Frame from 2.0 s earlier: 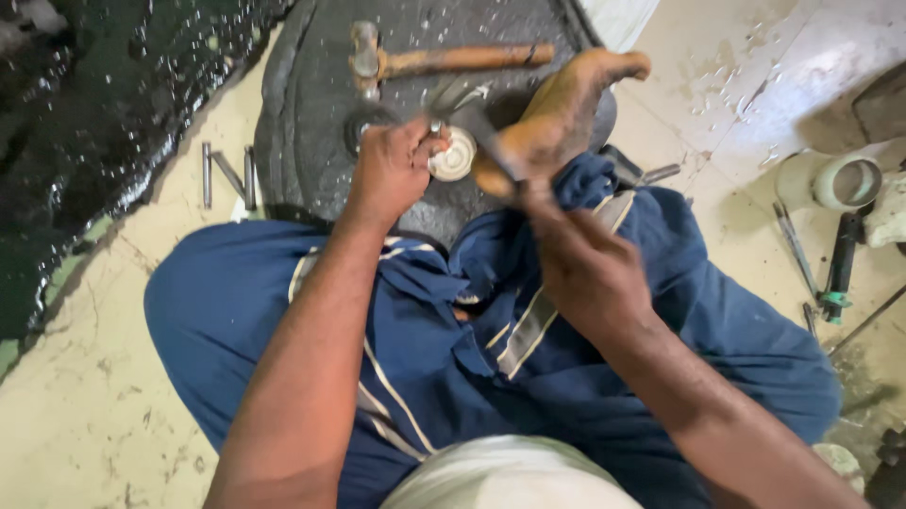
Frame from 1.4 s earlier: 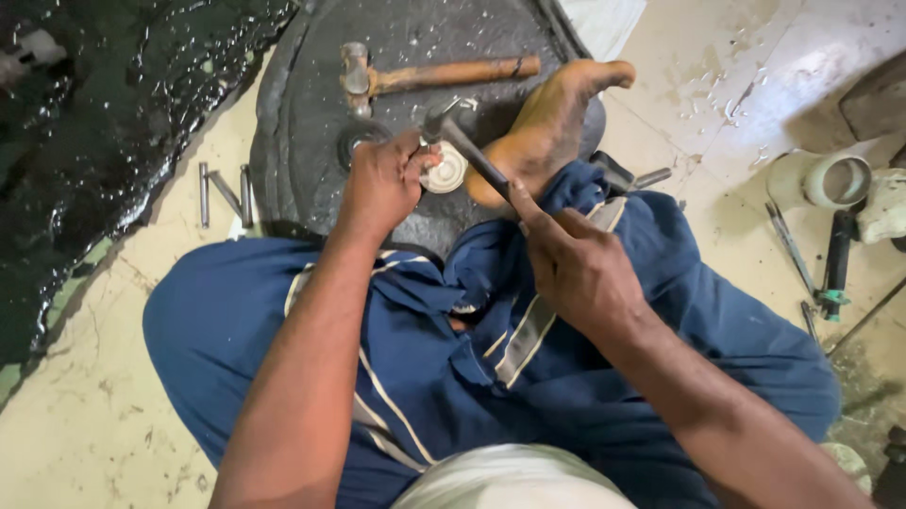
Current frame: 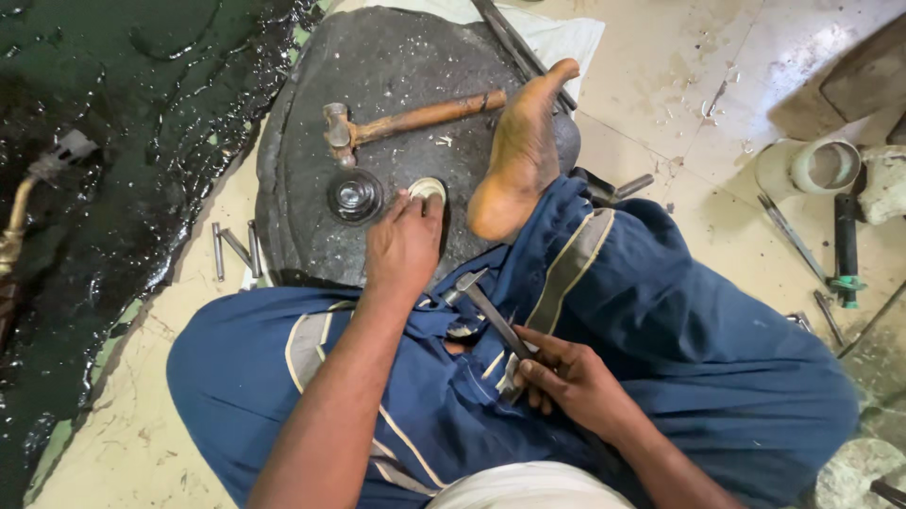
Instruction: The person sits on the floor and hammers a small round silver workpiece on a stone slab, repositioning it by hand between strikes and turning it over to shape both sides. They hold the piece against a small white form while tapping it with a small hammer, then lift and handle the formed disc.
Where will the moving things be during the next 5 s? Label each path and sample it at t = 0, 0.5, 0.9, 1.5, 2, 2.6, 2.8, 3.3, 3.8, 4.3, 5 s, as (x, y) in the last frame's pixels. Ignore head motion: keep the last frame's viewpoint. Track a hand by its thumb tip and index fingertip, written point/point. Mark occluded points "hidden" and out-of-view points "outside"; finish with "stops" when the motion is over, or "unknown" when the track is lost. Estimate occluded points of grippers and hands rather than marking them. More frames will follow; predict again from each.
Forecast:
small steel hammer with dark metal handle: (504, 331) (521, 364) stops
round ridged silver disc: (426, 197) (531, 375) (571, 470) (556, 445) (538, 440) (543, 454) (547, 452) (552, 453) (557, 469) (560, 471) (539, 432)
left hand: (435, 215)/(429, 192) (500, 386)/(503, 317) outside/(532, 399) (552, 501)/(522, 386) (528, 493)/(504, 386) (499, 447)/(512, 387) (499, 437)/(522, 397) (527, 505)/(526, 404) outside/(532, 429) outside/(538, 424) (522, 477)/(511, 399)
right hand: (525, 366)/(515, 329) (583, 395)/(582, 342) (629, 473)/(619, 423) (615, 415)/(582, 391) (598, 432)/(573, 404) (584, 492)/(578, 404) (591, 490)/(584, 403) (592, 482)/(584, 405) (604, 501)/(601, 417) (608, 499)/(610, 421) (582, 449)/(565, 388)

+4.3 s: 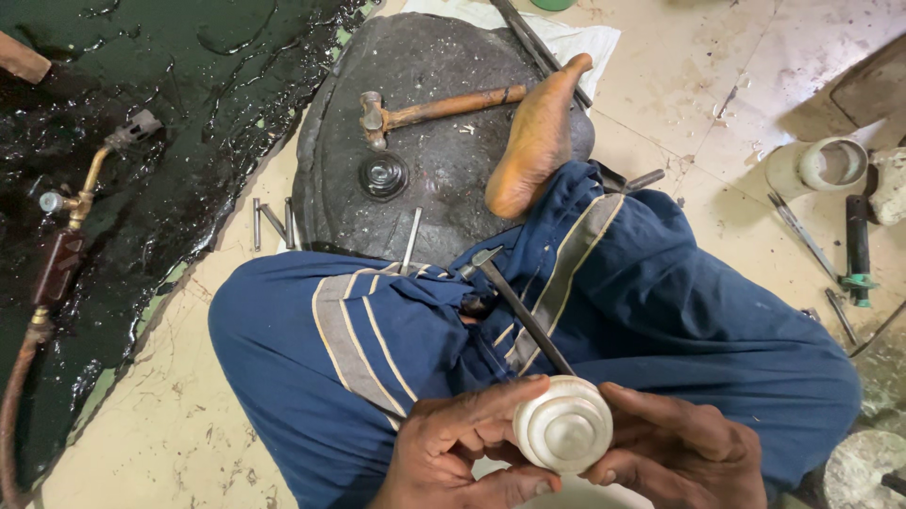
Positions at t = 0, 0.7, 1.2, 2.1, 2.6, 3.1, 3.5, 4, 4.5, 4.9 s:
round ridged silver disc: (563, 424) (544, 395) (540, 407) (534, 398) (532, 392) (545, 425) (547, 432) (529, 393) stops
left hand: (543, 488)/(544, 380) (527, 435)/(520, 366) (527, 431)/(523, 415) (504, 401)/(520, 388) (493, 389)/(509, 380) (525, 437)/(532, 424) (521, 446)/(535, 430) (496, 384)/(515, 376) (488, 374)/(510, 378) (493, 377)/(513, 384)
right hand: (611, 466)/(615, 391) (587, 419)/(573, 364) (569, 429)/(556, 402) (566, 397)/(542, 376) (579, 382)/(556, 364) (585, 409)/(569, 424) (583, 411)/(585, 438) (575, 375)/(553, 383) (572, 382)/(552, 374) (577, 377)/(561, 370)

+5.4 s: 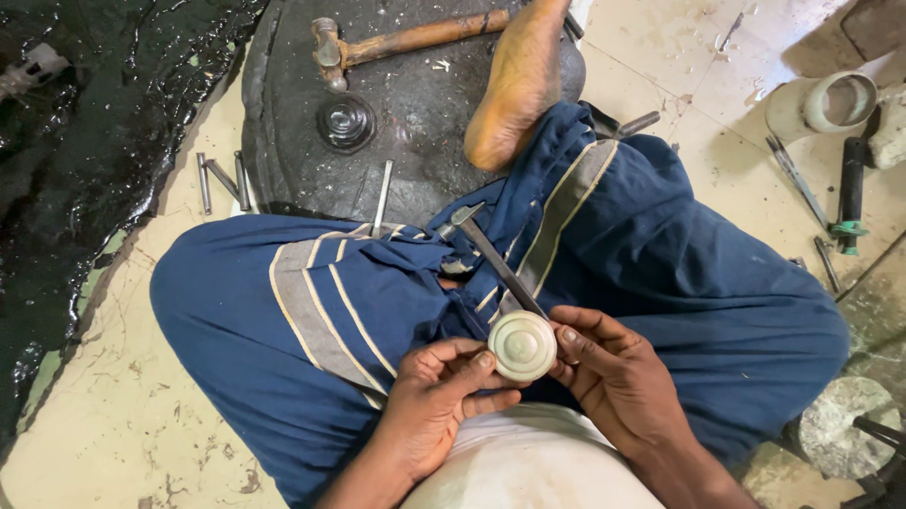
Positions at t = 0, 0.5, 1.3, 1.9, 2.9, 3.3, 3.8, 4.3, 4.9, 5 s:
small steel hammer with dark metal handle: (511, 281) (511, 281) (511, 281) (511, 281) (511, 281) (511, 281) (511, 281) (517, 282) (516, 248) (519, 228)
round ridged silver disc: (522, 345) (530, 343) (457, 162) (438, 135) (430, 137) (428, 134) (432, 139) (416, 126) stops
slim steel punch: (382, 197) (382, 197) hidden hidden hidden hidden (407, 197) (379, 119) (413, 115) (409, 116)
left hand: (487, 358)/(504, 355) (493, 360)/(500, 325) (427, 153)/(445, 133) (437, 172)/(424, 135) (435, 173)/(397, 88) (436, 174)/(400, 94) (419, 230)/(393, 202) (389, 149)/(384, 132) (408, 126)/(414, 113) (403, 127)/(411, 112)
right hand: (573, 330)/(558, 317) (577, 343)/(568, 312) (463, 210)/(454, 125) (443, 168)/(434, 113) (441, 158)/(390, 112) (437, 155)/(412, 69) (434, 126)/(425, 114) (517, 279)/(523, 240) (531, 304)/(529, 273) (533, 290)/(533, 255)

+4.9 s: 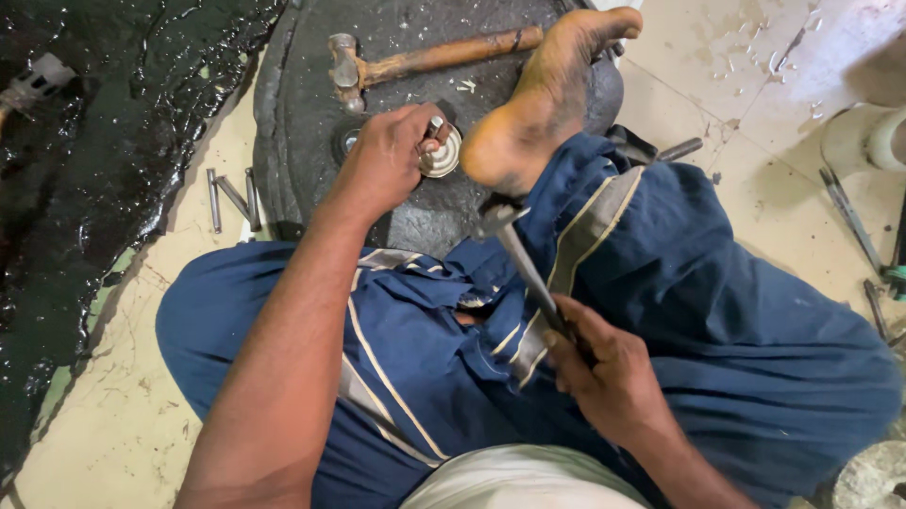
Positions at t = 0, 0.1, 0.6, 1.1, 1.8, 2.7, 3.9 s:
small steel hammer with dark metal handle: (538, 288) (542, 270) (544, 207) (552, 176) (513, 189) (560, 155) (525, 145)
left hand: (427, 143)/(434, 129) (422, 143)/(431, 129) (407, 148)/(437, 119) (416, 140)/(437, 126) (412, 145)/(425, 136) (415, 151)/(421, 143) (414, 156)/(417, 139)
right hand: (550, 339)/(549, 303) (552, 326)/(554, 286) (548, 276)/(565, 218) (533, 245)/(546, 197) (522, 247)/(530, 198) (540, 231)/(554, 181) (531, 226)/(536, 170)

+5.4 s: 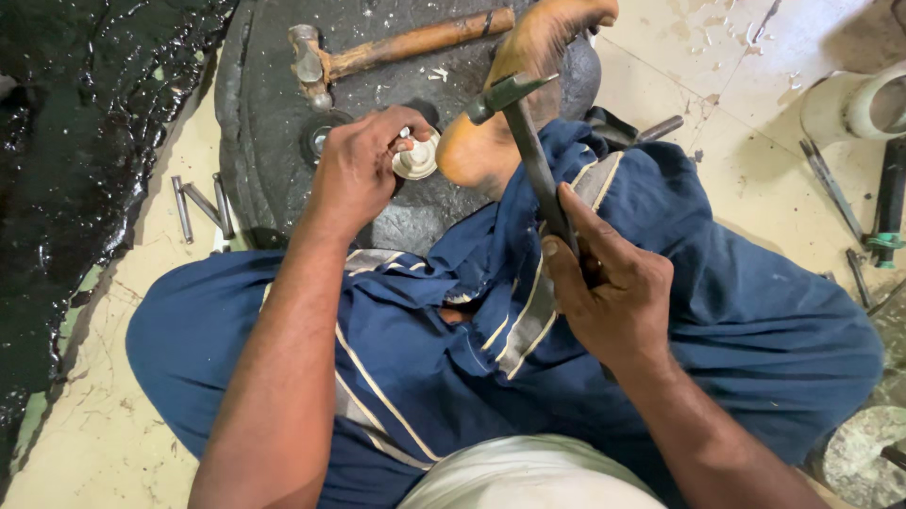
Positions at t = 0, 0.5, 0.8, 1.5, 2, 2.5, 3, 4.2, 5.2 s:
small steel hammer with dark metal handle: (541, 175) (506, 197) (506, 189) (515, 183) (494, 173) (479, 161) (484, 143) (526, 302) (502, 285)
left hand: (417, 139)/(420, 128) (398, 152)/(424, 134) (395, 152)/(424, 130) (397, 142)/(414, 126) (390, 146)/(406, 128) (399, 140)/(400, 131) (414, 136)/(402, 135) (398, 129)/(398, 128) (404, 141)/(419, 118)
right hand: (551, 245)/(565, 190) (520, 255)/(532, 205) (522, 247)/(533, 201) (517, 235)/(524, 199) (513, 231)/(516, 189) (513, 222)/(514, 172) (521, 198)/(523, 144) (412, 120)/(421, 118) (508, 319)/(513, 275)

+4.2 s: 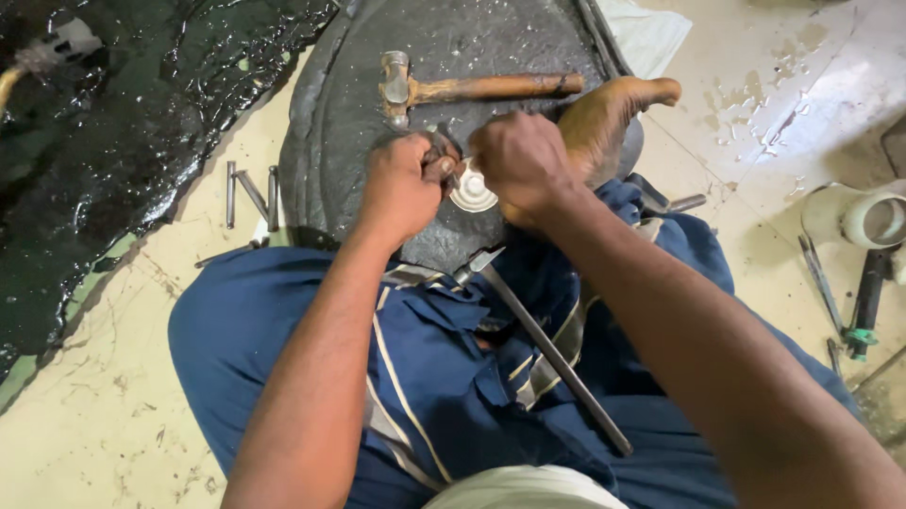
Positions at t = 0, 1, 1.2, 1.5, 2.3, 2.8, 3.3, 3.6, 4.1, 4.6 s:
small steel hammer with dark metal handle: (542, 341) (522, 320) (522, 318) (573, 256) (596, 167) (557, 183) (541, 188) (561, 169) (547, 179) (540, 183)
slim steel punch: (440, 156) (467, 161) (463, 160) (469, 160) stops
left hand: (449, 158)/(448, 157) (451, 169)/(469, 152) (447, 168)/(462, 155) (445, 174)/(469, 151) (455, 170)/(467, 154) (460, 169)/(468, 151) (464, 169)/(468, 142) (475, 167)/(470, 156) stops
right hand: (466, 152)/(473, 152) (518, 354)/(528, 313) (535, 353)/(538, 326) (585, 315)/(596, 268) (589, 247)/(605, 198) (579, 255)/(584, 207) (571, 254)/(571, 198) (590, 240)/(592, 192) (585, 243)/(580, 192) (577, 240)/(568, 190)

